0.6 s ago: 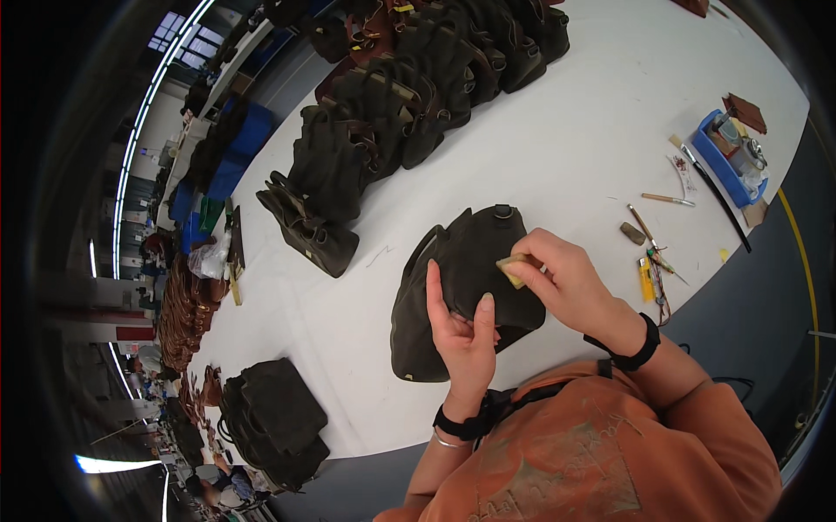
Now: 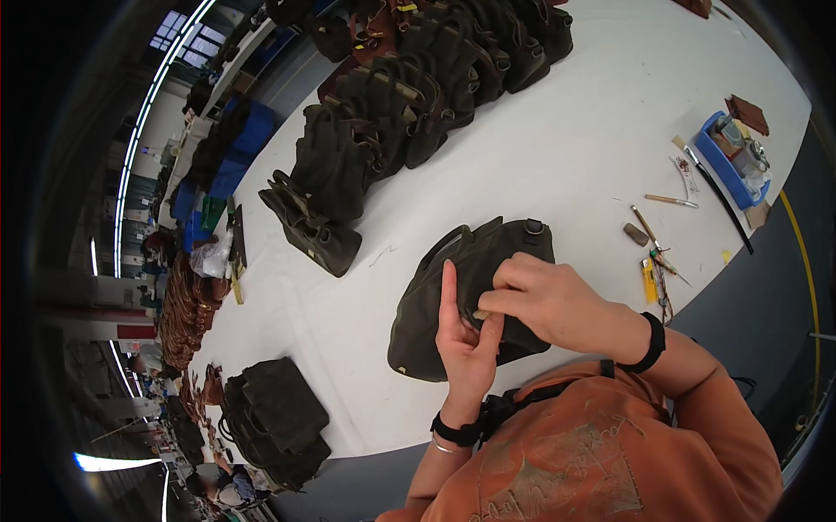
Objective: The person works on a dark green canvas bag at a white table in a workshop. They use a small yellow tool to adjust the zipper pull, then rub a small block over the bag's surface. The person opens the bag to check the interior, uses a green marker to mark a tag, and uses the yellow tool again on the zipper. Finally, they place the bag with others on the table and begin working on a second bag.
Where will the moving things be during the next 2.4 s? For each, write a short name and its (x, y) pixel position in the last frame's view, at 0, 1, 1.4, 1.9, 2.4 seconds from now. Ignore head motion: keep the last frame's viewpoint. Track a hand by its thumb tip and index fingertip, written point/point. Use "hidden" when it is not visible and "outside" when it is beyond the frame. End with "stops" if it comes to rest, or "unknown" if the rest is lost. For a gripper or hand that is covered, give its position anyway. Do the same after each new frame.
dark green canvas bag: (464, 295) (460, 279) (425, 276) (478, 297) (462, 282)
small yellowish rubbing block: (482, 313) (508, 312) (578, 228) (570, 237) (557, 253)
left hand: (498, 311)/(445, 267) (439, 294)/(396, 262) (351, 303)/(331, 271) (411, 332)/(395, 321) (506, 330)/(492, 297)
right hand: (512, 308)/(497, 303) (505, 318)/(514, 312) (569, 224)/(567, 226) (568, 230)/(567, 236) (553, 244)/(554, 250)

